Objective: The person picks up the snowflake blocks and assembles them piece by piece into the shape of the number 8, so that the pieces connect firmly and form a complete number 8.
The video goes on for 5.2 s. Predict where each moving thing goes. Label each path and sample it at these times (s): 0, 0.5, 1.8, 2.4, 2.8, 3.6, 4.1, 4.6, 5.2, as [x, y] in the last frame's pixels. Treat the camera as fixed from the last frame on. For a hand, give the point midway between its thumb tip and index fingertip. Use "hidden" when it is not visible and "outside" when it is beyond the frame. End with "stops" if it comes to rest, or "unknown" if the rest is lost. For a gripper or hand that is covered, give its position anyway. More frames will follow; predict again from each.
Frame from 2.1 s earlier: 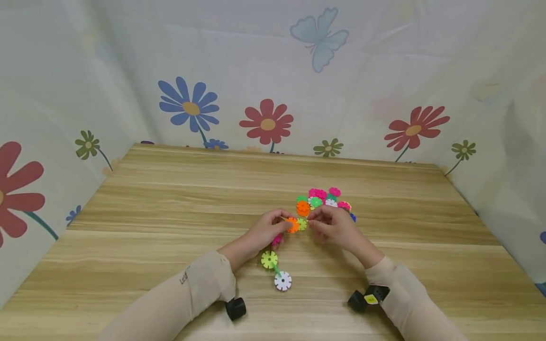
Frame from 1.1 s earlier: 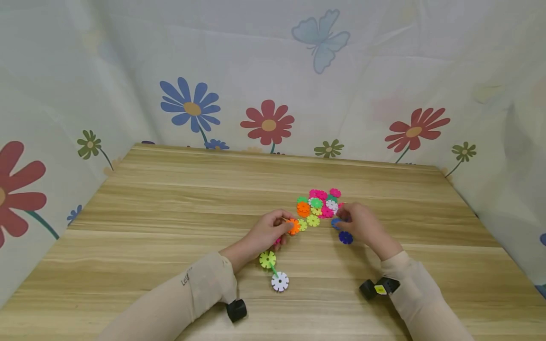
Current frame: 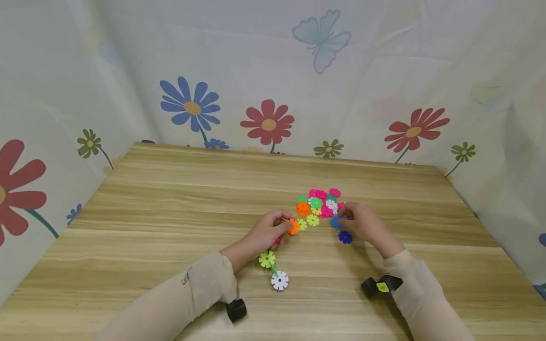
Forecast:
blue snowflake block: [336, 223] [321, 219] [302, 225] [301, 224] [302, 224] [298, 225] [296, 228] [295, 223] [295, 222]
right hand: [332, 218] [318, 220] [302, 227] [300, 226] [301, 226] [296, 227] [293, 226] [307, 219] [323, 211]

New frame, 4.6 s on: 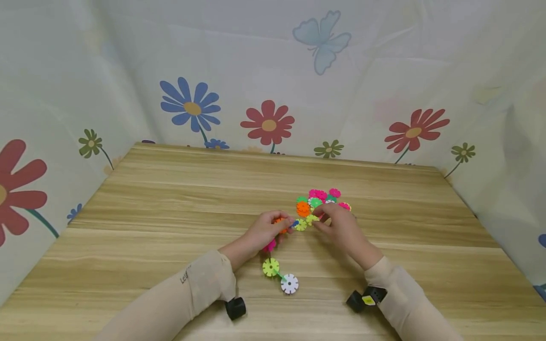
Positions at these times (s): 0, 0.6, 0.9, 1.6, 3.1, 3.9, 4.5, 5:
blue snowflake block: [295, 224] [294, 222] [295, 222] [294, 222] [295, 225] hidden hidden [279, 223]
pink snowflake block: [326, 210] [326, 210] [326, 210] [326, 212] [303, 223] [299, 223] [290, 219] [287, 218]
right hand: [307, 219] [322, 211] [319, 210] [321, 210] [299, 219] [294, 218] [299, 213] [310, 215]

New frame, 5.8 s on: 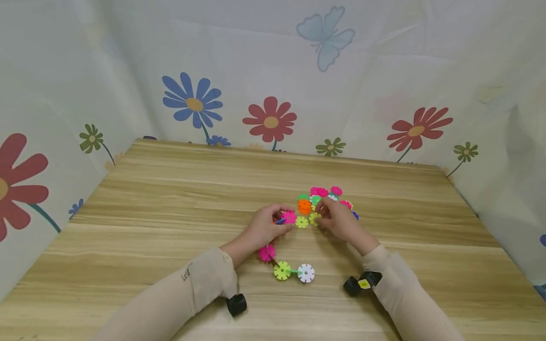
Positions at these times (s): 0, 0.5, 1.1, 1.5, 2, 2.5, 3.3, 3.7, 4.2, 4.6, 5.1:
pink snowflake block: [288, 218] [288, 216] [287, 214] [287, 214] [282, 217] [280, 214] stops
yellow snowflake block: [314, 219] [304, 218] [298, 218] [296, 217] [293, 217] [290, 212] stops
right hand: [309, 215] [302, 215] [297, 219] [295, 220] [291, 218] [299, 213] [299, 203] [300, 203] [301, 203] [302, 199] [299, 208]

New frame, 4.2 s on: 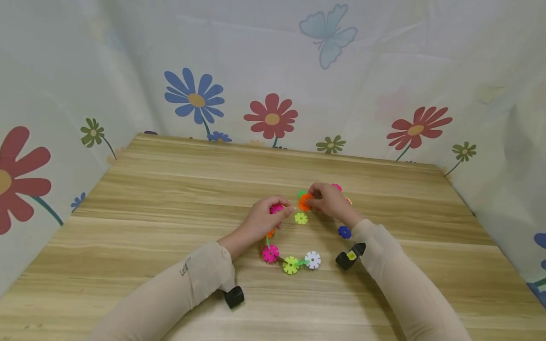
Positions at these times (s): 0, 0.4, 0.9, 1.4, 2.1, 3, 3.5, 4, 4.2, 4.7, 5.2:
yellow snowflake block: [289, 207] [289, 207] [288, 206] hidden hidden [276, 210] stops
orange snowflake block: [305, 199] [308, 196] [302, 206] [300, 208] [296, 208] [285, 206] stops
brown snowflake block: [344, 208] [344, 208] [344, 208] [344, 208] [344, 208] hidden hidden [344, 205] [344, 205] [342, 201] [324, 199]
right hand: [301, 199] [302, 196] [299, 204] [296, 206] [291, 206] [313, 200] [327, 201] [336, 206] [337, 206] [338, 201] [320, 201]

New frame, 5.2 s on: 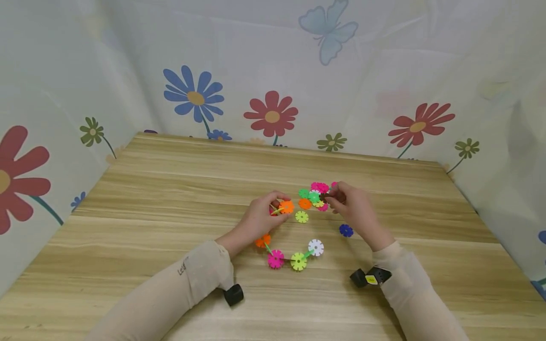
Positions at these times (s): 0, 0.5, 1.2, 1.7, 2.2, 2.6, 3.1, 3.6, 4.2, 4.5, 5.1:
pink snowflake block: [273, 211] [273, 211] [273, 213] [272, 223] [270, 233] [270, 233] hidden hidden hidden hidden hidden
brown snowflake block: [325, 197] [304, 209] [298, 210] [295, 212] stops
pink snowflake block: [345, 200] [345, 200] [345, 200] [345, 200] [345, 200] [345, 200] [345, 200] [346, 200] [346, 201] [349, 200] [330, 200]
right hand: [320, 200] [303, 211] [297, 214] [294, 212] [296, 210] [310, 203] [330, 197] [337, 198] [339, 199] [342, 196] [328, 197]

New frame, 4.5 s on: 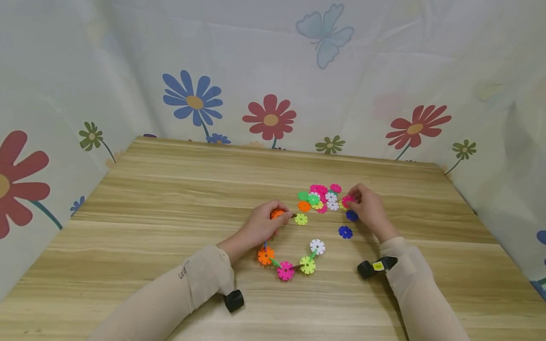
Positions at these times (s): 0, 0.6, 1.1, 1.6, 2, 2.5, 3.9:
brown snowflake block: [293, 215] [292, 215] [292, 214] [293, 215] hidden hidden [279, 215]
pink snowflake block: [348, 202] [329, 202] [315, 209] [302, 217] [300, 218] [293, 213] [289, 215]
right hand: [341, 198] [327, 199] [310, 206] [298, 213] [293, 213] [300, 205] [296, 217]

